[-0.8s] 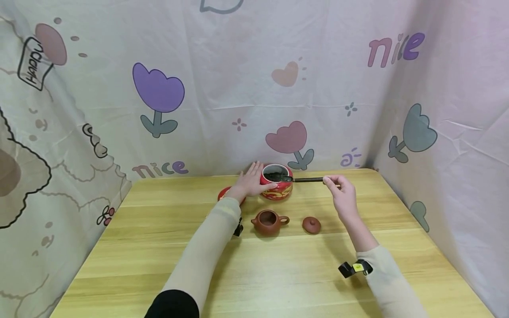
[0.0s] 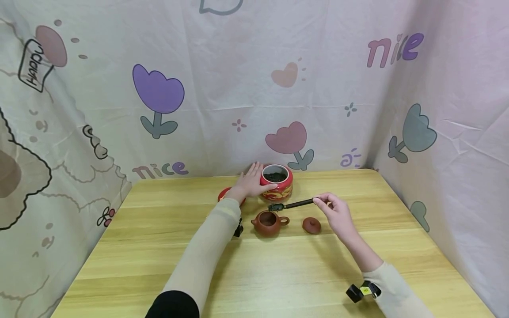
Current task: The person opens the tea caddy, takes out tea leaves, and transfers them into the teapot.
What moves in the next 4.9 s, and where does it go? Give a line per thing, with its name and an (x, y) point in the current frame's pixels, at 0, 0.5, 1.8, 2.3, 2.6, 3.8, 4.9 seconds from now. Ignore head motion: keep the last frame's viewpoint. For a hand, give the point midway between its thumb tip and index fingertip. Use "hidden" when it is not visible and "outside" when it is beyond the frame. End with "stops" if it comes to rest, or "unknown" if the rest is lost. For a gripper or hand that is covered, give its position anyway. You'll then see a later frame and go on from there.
dark tea scoop: (293, 204) (288, 210) (288, 208) (298, 193) (301, 185) (290, 169) (286, 175)
right hand: (310, 201) (302, 206) (302, 203) (314, 189) (318, 181) (297, 166) (290, 172)

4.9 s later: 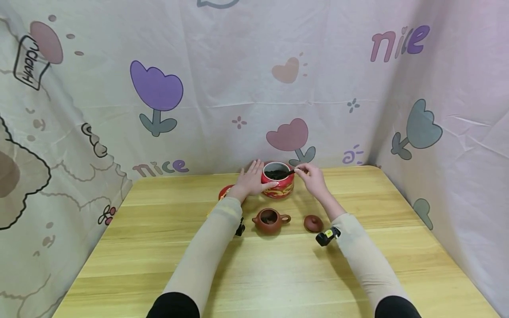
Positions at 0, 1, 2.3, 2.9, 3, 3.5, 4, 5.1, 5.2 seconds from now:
dark tea scoop: (287, 172) (294, 171) (295, 169) (297, 183) (296, 187) (290, 202) (287, 208) stops
right hand: (291, 169) (306, 168) (312, 165) (315, 180) (314, 183) (306, 196) (299, 203) stops

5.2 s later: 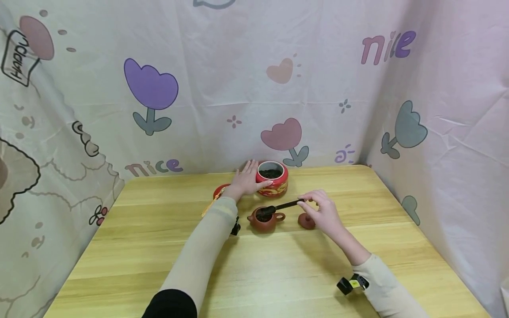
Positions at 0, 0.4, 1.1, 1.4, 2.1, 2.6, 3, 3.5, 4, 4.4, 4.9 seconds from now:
dark tea scoop: (282, 206) (287, 208) (296, 203) (306, 196) (328, 188) (335, 190) (336, 192) (333, 193) stops
right hand: (295, 202) (303, 208) (311, 204) (320, 198) (340, 194) (346, 196) (347, 199) (344, 204) (343, 208) (343, 202) (347, 193)

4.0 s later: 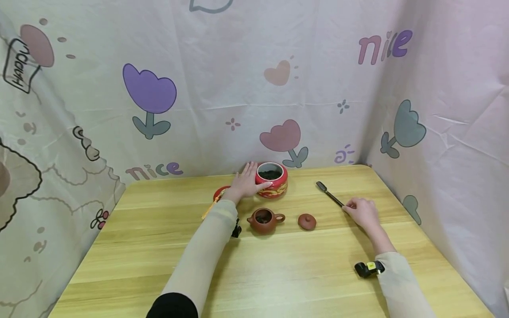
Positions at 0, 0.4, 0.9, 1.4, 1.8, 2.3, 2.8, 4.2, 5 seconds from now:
brown clay teapot lid: (307, 222) (307, 222) (307, 222) (307, 222) (307, 222) (307, 222) (306, 221) (306, 213) (289, 205)
right hand: (343, 209) (343, 203) (347, 193) (345, 187) (332, 190) (312, 200) (303, 217) (302, 213) (285, 204)

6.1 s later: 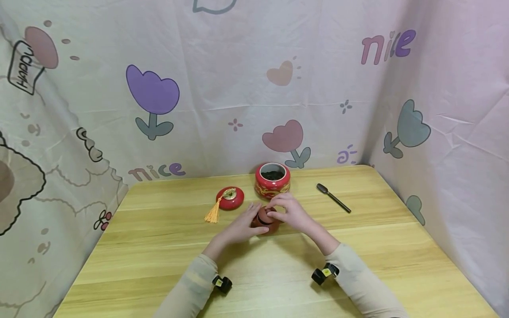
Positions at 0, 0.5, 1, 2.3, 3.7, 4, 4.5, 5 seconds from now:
red tea caddy lid with tassel: (230, 198) (230, 198) (230, 198) (230, 198) (232, 198) (232, 198) (235, 193) (239, 181)
right hand: (262, 214) (261, 215) (260, 215) (282, 184) (277, 173) stops

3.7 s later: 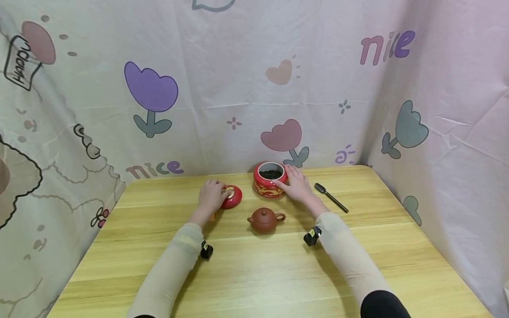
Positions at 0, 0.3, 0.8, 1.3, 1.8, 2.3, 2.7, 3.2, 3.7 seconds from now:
red tea caddy lid with tassel: (230, 196) (230, 196) (232, 192) (237, 180) (245, 170) (256, 165) (268, 164) (274, 167) (274, 169)
left hand: (223, 192) (223, 192) (224, 188) (229, 176) (237, 165) (248, 159) (261, 158) (269, 162) (269, 163)

